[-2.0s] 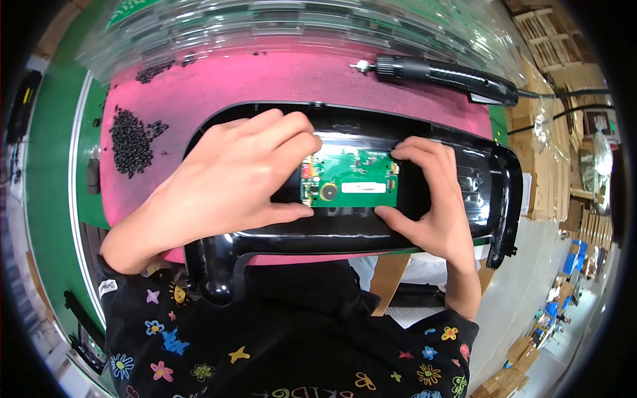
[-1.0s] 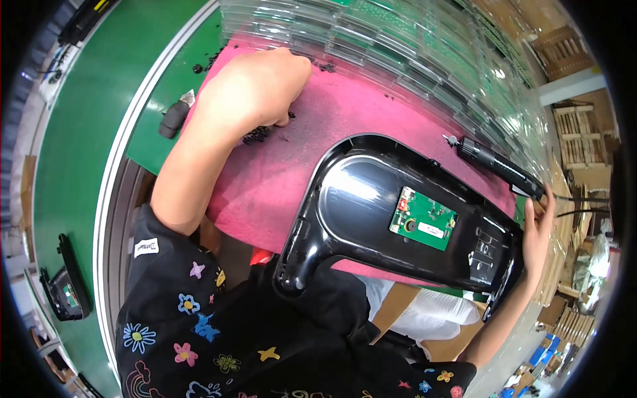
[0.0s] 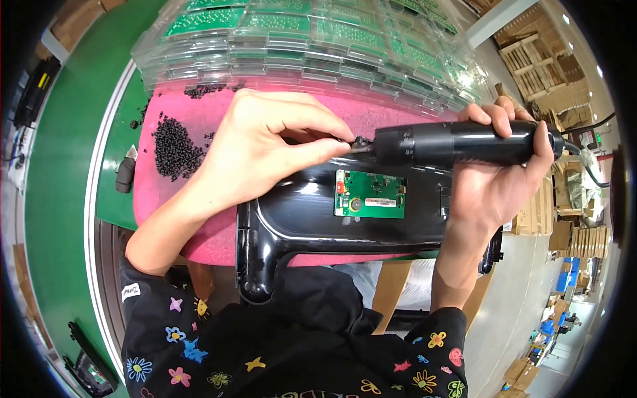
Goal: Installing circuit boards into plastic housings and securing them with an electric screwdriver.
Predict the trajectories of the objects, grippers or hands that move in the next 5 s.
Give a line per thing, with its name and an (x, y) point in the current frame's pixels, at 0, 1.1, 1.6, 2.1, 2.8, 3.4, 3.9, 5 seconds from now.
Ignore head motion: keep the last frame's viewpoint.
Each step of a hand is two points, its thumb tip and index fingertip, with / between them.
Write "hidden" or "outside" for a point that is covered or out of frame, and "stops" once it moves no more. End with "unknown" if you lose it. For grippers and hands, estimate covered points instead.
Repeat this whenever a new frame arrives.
black electric screwdriver: (460, 143) (502, 201) (486, 214) (468, 228) (483, 228) (490, 194) (480, 175) (482, 183)
left hand: (333, 147)/(342, 133) (346, 187)/(354, 184) (343, 196)/(348, 189) (347, 203)/(355, 195) (343, 187)/(355, 180) (307, 188)/(346, 184) (306, 190)/(346, 185) (309, 197)/(348, 185)
right hand: (547, 130)/(529, 119) (550, 199)/(528, 159) (537, 220)/(524, 164) (542, 281)/(540, 206) (549, 285)/(551, 213) (527, 197)/(509, 145) (528, 179)/(489, 122) (529, 205)/(499, 132)

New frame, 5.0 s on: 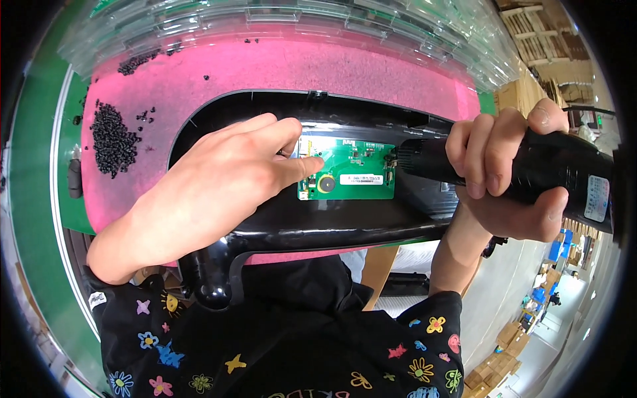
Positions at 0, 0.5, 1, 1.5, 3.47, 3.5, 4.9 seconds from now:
black electric screwdriver: (503, 169) (507, 176) (505, 237) (488, 288) (509, 171) (517, 183) (462, 219)
left hand: (261, 178)/(312, 159) (249, 183)/(305, 156) (315, 181)/(330, 163) (315, 197)/(330, 193) (254, 171)/(303, 153) (256, 169)/(305, 152) (292, 157)/(311, 147)
right hand: (568, 228)/(544, 105) (584, 230)/(573, 123) (577, 336)/(610, 250) (528, 397)/(581, 328) (565, 231)/(528, 94) (566, 258)/(552, 123) unknown

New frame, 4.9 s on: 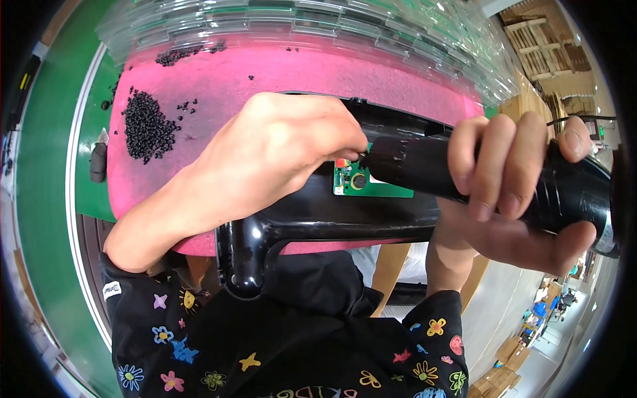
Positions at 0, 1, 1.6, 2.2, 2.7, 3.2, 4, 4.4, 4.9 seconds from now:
black electric screwdriver: (488, 179) (475, 122) (492, 203) (481, 204) (503, 184) (505, 195) (315, 57) (504, 154) (521, 197)
left hand: (339, 151)/(361, 142) (320, 150)/(325, 140) (345, 179)/(351, 158) (338, 164)/(347, 146) (315, 155)/(341, 142) (327, 158)/(339, 150) (266, 142)/(266, 122) (324, 183)/(341, 162) (337, 177)/(356, 127)
right hand: (576, 294)/(583, 149) (552, 138)/(442, 40) (596, 278)/(597, 158) (531, 290)/(512, 164) (506, 262)/(431, 150) (508, 267)/(444, 148) (378, 216)/(365, 137) (548, 203)/(513, 126) (566, 222)/(555, 154)

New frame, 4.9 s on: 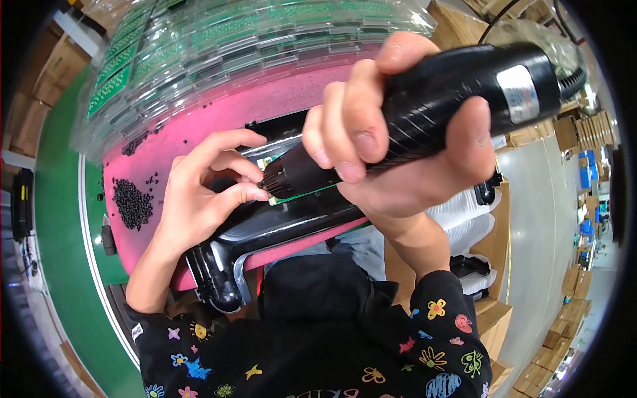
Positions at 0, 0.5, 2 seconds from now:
green circuit board: (284, 181) (284, 181) (326, 194)
glossy black plastic housing: (304, 206) (304, 206) (329, 204)
black electric screwdriver: (413, 117) (443, 115) (350, 74)
left hand: (263, 188)/(258, 141) (277, 208)/(276, 142) (266, 179)/(247, 178)
right hand: (486, 106)/(396, 40) (507, 110)/(408, 54) (522, 154)/(525, 125)

